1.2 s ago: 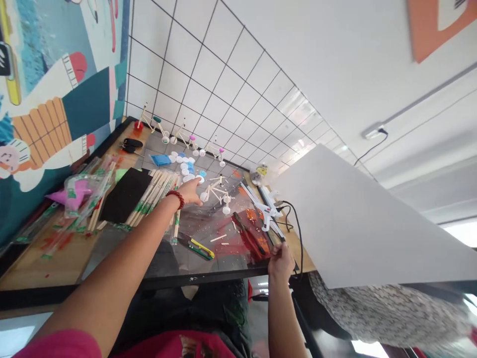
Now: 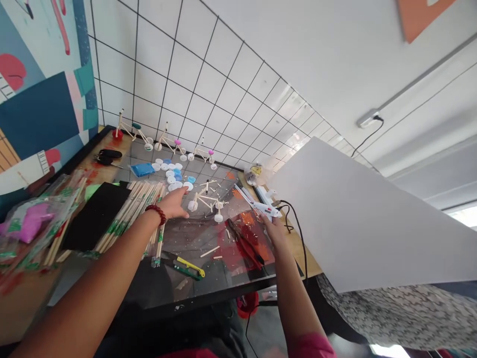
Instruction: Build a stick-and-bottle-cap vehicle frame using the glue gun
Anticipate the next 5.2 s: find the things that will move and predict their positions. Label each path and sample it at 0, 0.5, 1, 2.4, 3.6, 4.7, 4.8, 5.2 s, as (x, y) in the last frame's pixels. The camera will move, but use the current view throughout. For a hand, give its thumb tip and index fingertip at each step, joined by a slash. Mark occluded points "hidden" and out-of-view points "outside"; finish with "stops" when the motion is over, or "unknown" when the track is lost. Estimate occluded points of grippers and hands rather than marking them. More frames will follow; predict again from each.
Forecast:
white hot glue gun: (268, 211) (267, 196) (246, 195) (242, 194) stops
right hand: (261, 213)/(261, 213) (265, 202)/(260, 203) (247, 201)/(242, 201) (243, 199)/(241, 198) stops

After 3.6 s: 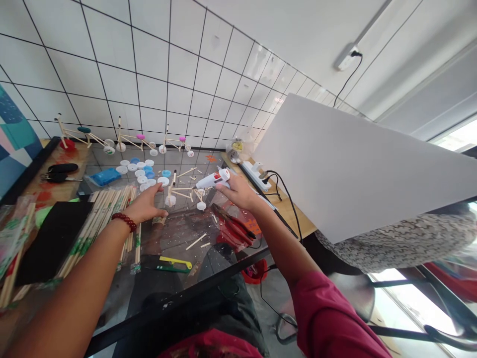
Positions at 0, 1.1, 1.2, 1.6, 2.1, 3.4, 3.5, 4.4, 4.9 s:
white hot glue gun: (215, 179) (217, 178) (216, 178) (217, 179) (217, 178) (243, 182) stops
left hand: (168, 213)/(165, 184) (169, 213)/(163, 185) (169, 213)/(163, 185) (169, 213)/(163, 184) (169, 213)/(164, 184) (170, 212)/(161, 183) (170, 213)/(160, 183) (180, 206)/(169, 177) (179, 205)/(174, 189)
right hand: (215, 185)/(217, 185) (218, 184)/(218, 183) (217, 184)/(216, 183) (217, 186)/(217, 185) (217, 184)/(217, 182) (239, 187)/(240, 181) (237, 186)/(238, 180) (196, 202)/(201, 193) (198, 199)/(199, 199)

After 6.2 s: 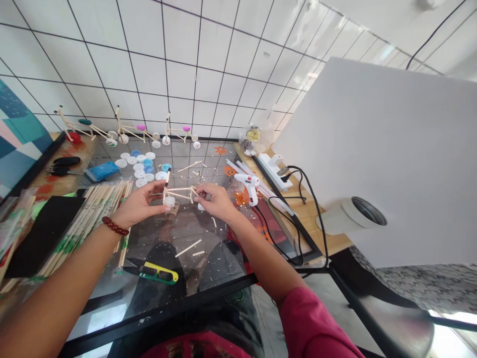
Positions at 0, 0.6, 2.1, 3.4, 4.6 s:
left hand: (171, 208)/(168, 182) (176, 204)/(182, 188) (175, 199)/(183, 191) (180, 198)/(185, 190) (171, 212)/(161, 179)
right hand: (196, 199)/(196, 199) (195, 199)/(194, 199) (195, 200)/(190, 201) (194, 199)/(191, 189) (193, 199)/(190, 189)

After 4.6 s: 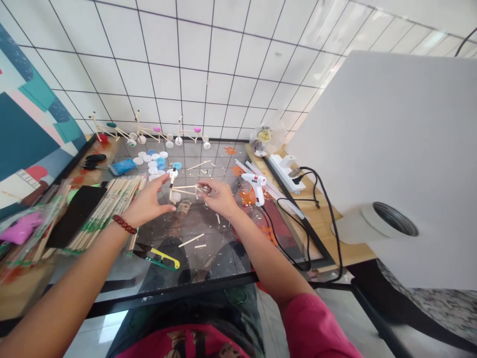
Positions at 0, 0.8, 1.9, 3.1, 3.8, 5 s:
left hand: (177, 205)/(171, 175) (178, 205)/(171, 178) (180, 204)/(177, 185) unknown
right hand: (199, 195)/(196, 185) (217, 185)/(214, 176) (203, 195)/(201, 185) (200, 197)/(198, 186) (201, 195)/(200, 183) (217, 186)/(218, 179)

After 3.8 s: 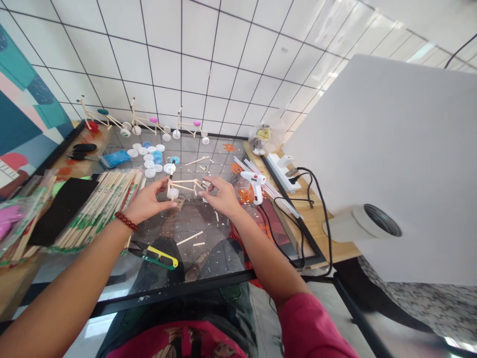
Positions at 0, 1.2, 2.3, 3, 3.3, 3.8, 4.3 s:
left hand: (179, 204)/(174, 179) (167, 195)/(171, 176) (163, 191)/(166, 178) stops
right hand: (200, 192)/(199, 180) (217, 183)/(217, 176) (219, 182)/(215, 178) (220, 181)/(213, 176) stops

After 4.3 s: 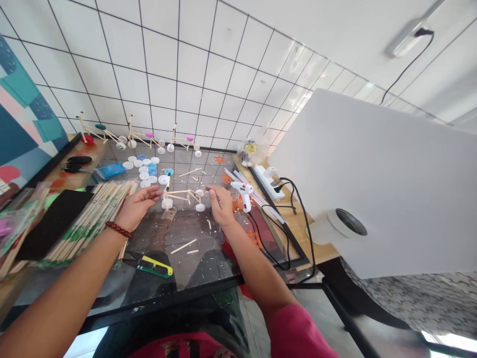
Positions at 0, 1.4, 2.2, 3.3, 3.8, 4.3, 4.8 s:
bag of pink-purple clay: (4, 228) (4, 228) (4, 228) (4, 228) (4, 228) (4, 228) outside
left hand: (159, 202)/(159, 189) (158, 203)/(160, 190) (159, 202)/(160, 190) (113, 336)/(120, 291) (124, 356)/(136, 340) outside outside
right hand: (211, 190)/(204, 189) (210, 192)/(203, 191) (210, 191)/(203, 191) (134, 355)/outside outside (178, 293)/(167, 300) (174, 293)/(162, 301)

